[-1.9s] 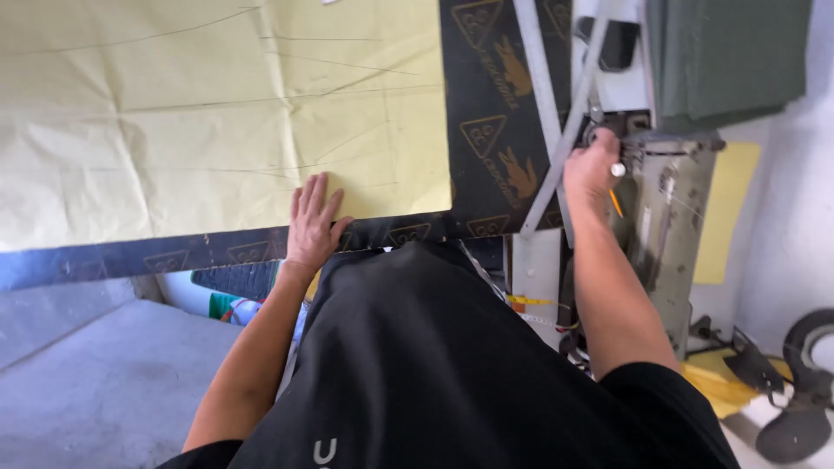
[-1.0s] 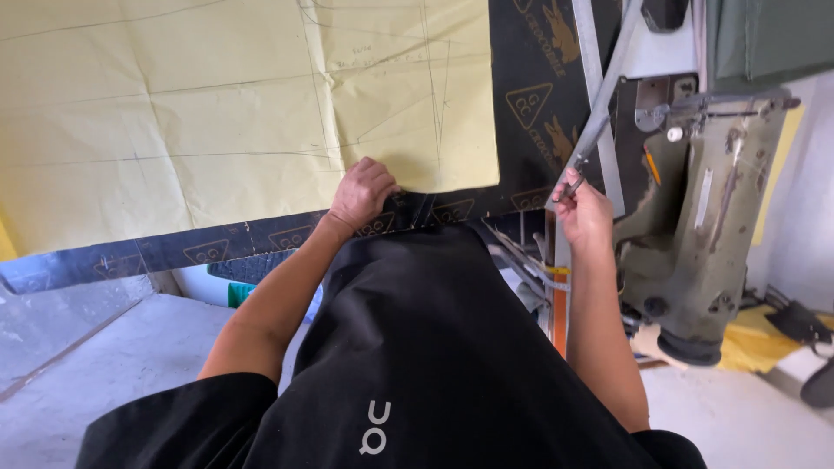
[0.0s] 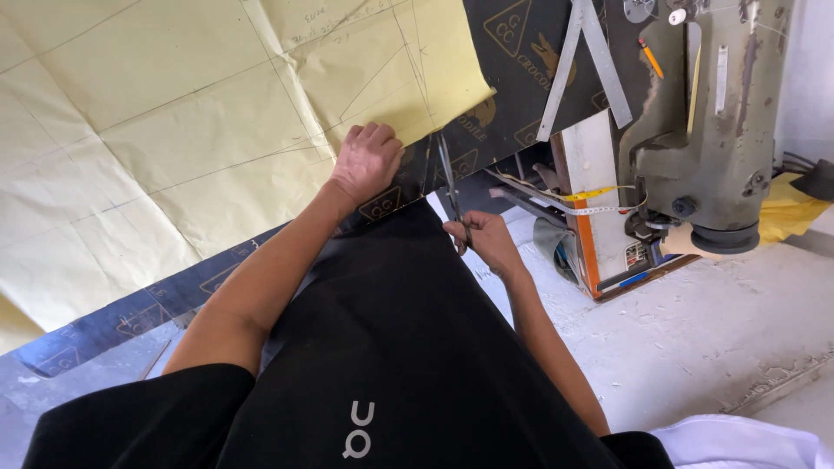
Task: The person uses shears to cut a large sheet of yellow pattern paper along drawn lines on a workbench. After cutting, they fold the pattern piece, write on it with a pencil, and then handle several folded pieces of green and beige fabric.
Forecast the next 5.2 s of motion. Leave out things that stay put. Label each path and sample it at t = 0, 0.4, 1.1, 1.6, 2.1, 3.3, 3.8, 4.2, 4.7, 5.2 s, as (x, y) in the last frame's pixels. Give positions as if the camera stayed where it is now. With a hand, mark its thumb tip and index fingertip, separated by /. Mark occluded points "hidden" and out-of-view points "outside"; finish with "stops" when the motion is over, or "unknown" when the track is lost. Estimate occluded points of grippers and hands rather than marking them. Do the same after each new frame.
metal tailor's shears: (452, 194) (467, 215) (451, 196) (445, 172) (444, 166) (439, 115) (436, 102) (436, 105) (440, 82) (436, 68)
large yellow pattern paper: (208, 124) (217, 125) (233, 120) (248, 86) stops
left hand: (405, 154)/(393, 153) (406, 148)/(392, 150) (421, 152)/(398, 148) (403, 72)/(380, 22) (406, 71)/(382, 20) (400, 64)/(383, 18) (398, 63)/(380, 18) (399, 61)/(380, 20) (398, 62)/(379, 17) (396, 62)/(378, 12)
right hand: (443, 224)/(457, 237) (452, 251)/(465, 256) (437, 227)/(443, 229) (433, 206)/(444, 214) (431, 194)/(451, 213) (419, 147)/(448, 162) (418, 133)/(443, 156) (416, 134)/(437, 158) (428, 115)/(449, 134) (424, 103)/(453, 119)

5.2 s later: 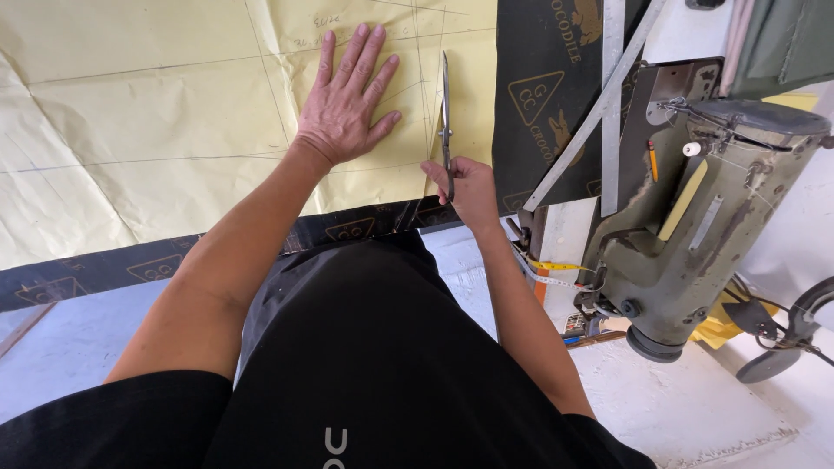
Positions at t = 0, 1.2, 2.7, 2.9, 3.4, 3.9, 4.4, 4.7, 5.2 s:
metal tailor's shears: (446, 132) (442, 102) (483, 54) (485, 54) (492, 61) (484, 77) (481, 62) (482, 64) (468, 111)
large yellow pattern paper: (202, 115) (202, 115) (202, 115) (202, 115) (226, 157) (204, 145) (219, 162) (222, 160) (208, 135)
left hand: (405, 113)/(401, 52) (398, 117)/(395, 55) (432, 114)/(421, 110) (429, 114)/(421, 116) (418, 118)/(414, 121) (411, 120)/(405, 123) (418, 118)/(411, 124) (417, 117)/(409, 121) (384, 110)/(383, 114)
right hand: (423, 163)/(447, 190) (417, 134)/(434, 161) (512, 92)/(536, 75) (513, 92)/(537, 75) (513, 100)/(537, 89) (496, 122)/(522, 114) (505, 104)/(529, 92) (506, 102)/(531, 92) (474, 154)/(492, 156)

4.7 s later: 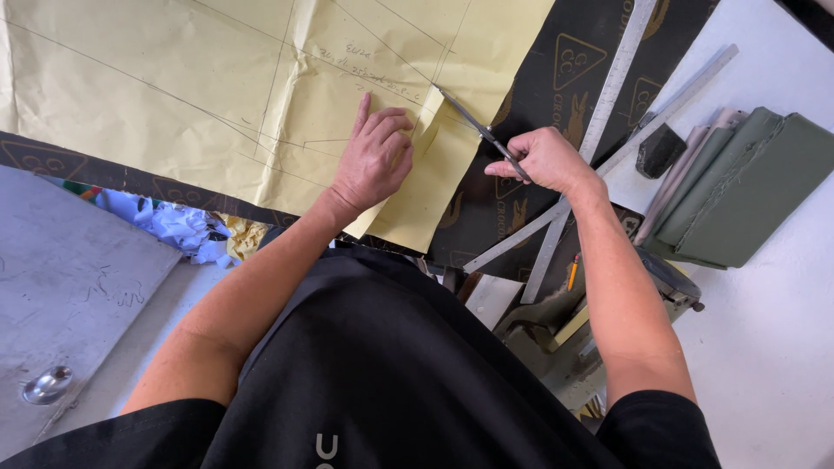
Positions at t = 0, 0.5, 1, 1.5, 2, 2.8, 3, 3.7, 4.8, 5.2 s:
metal tailor's shears: (485, 134) (458, 165) (422, 129) (420, 114) (442, 127) (479, 76) (479, 75) (460, 64) (418, 38) (399, 27)
large yellow pattern paper: (228, 87) (223, 60) (211, 38) (204, 33) (215, 33) (233, 67) (231, 69) (228, 73) (195, 53) (180, 39)
left hand: (412, 149)/(405, 149) (388, 128)/(386, 131) (382, 129)/(380, 128) (383, 132)/(377, 131) (385, 138)/(381, 139) (396, 149)/(389, 150) (388, 151)/(391, 147) (355, 139)/(355, 140) (272, 138)/(267, 136) (237, 124)/(244, 124)
right hand: (491, 174)/(513, 175) (449, 202)/(461, 212) (392, 150)/(399, 178) (387, 130)/(391, 161) (422, 151)/(427, 177) (494, 119)/(515, 115) (495, 117)/(516, 114) (475, 107)/(498, 103) (434, 87)/(462, 83) (414, 77)/(440, 74)

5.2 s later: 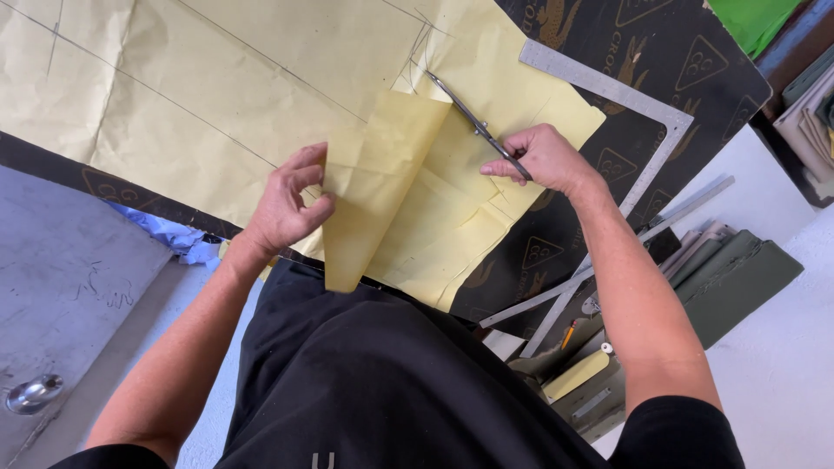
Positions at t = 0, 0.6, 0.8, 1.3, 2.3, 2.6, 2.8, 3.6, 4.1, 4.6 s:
metal tailor's shears: (480, 129) (462, 122) (456, 124) (433, 117) (411, 88) (408, 78) (407, 75) (409, 65) (449, 85) (497, 70)
large yellow pattern paper: (280, 107) (271, 93) (266, 90) (257, 85) (239, 68) (228, 54) (221, 47) (210, 28) (213, 30) (226, 60)
left hand: (328, 200)/(333, 199) (293, 182)/(291, 181) (279, 176)/(277, 177) (271, 174)/(266, 178) (241, 159)/(238, 166) (241, 160)/(238, 165) (239, 160)/(237, 166) (250, 166)/(256, 167) (394, 76)/(391, 55) (402, 111)/(408, 62)
right hand: (485, 173)/(507, 174) (458, 167)/(480, 172) (448, 167)/(471, 174) (413, 154)/(428, 175) (382, 114)/(380, 142) (379, 96)/(375, 129) (376, 91)/(371, 124) (379, 74)/(374, 111) (444, 112)/(441, 146) (502, 116)/(525, 120)

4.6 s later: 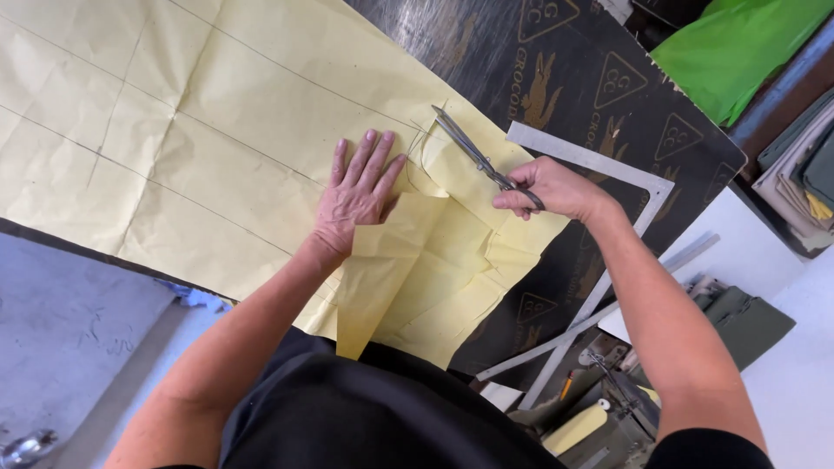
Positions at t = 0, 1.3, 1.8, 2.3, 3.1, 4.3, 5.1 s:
metal tailor's shears: (485, 165) (517, 115) (492, 110) (461, 106) (392, 88) (357, 81) (309, 66)
large yellow pattern paper: (241, 150) (253, 166) (236, 156) (236, 156) (236, 156) (187, 128) (206, 131)
left hand: (400, 194)/(405, 155) (406, 197)/(406, 152) (404, 200)/(403, 154) (401, 201)/(399, 156) (398, 204)/(397, 158) (265, 118)/(198, 56) (297, 142)/(238, 87)
right hand: (491, 206)/(512, 208) (541, 151)/(560, 139) (519, 148)/(542, 136) (482, 149)/(509, 135) (411, 141)/(449, 128) (371, 130)/(400, 119) (325, 120)/(362, 109)

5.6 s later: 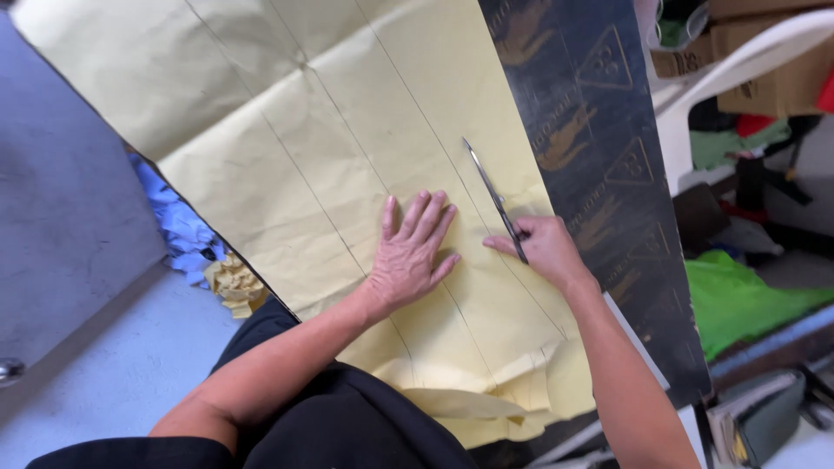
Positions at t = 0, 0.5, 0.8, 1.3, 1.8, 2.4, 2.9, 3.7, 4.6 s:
metal tailor's shears: (498, 203) (488, 182) (485, 175) (468, 146) (451, 119) (423, 71) (401, 38) (381, 8) outside
large yellow pattern paper: (358, 156) (358, 154) (356, 154) (356, 154) (356, 154) (337, 136) (321, 126) stops
left hand: (461, 258)/(454, 209) (407, 131)/(367, 46) (403, 129)/(362, 43) (399, 127)/(359, 43) (393, 122)/(357, 41) (360, 47)/outside (355, 45)/outside (348, 40)/outside (344, 34)/outside
right hand: (488, 243)/(517, 251) (474, 226)/(524, 225) (474, 218)/(524, 217) (457, 192)/(506, 192) (440, 167)/(488, 170) (410, 125)/(467, 119) (391, 97)/(444, 93) (372, 70)/(423, 64) (362, 54)/(391, 70)

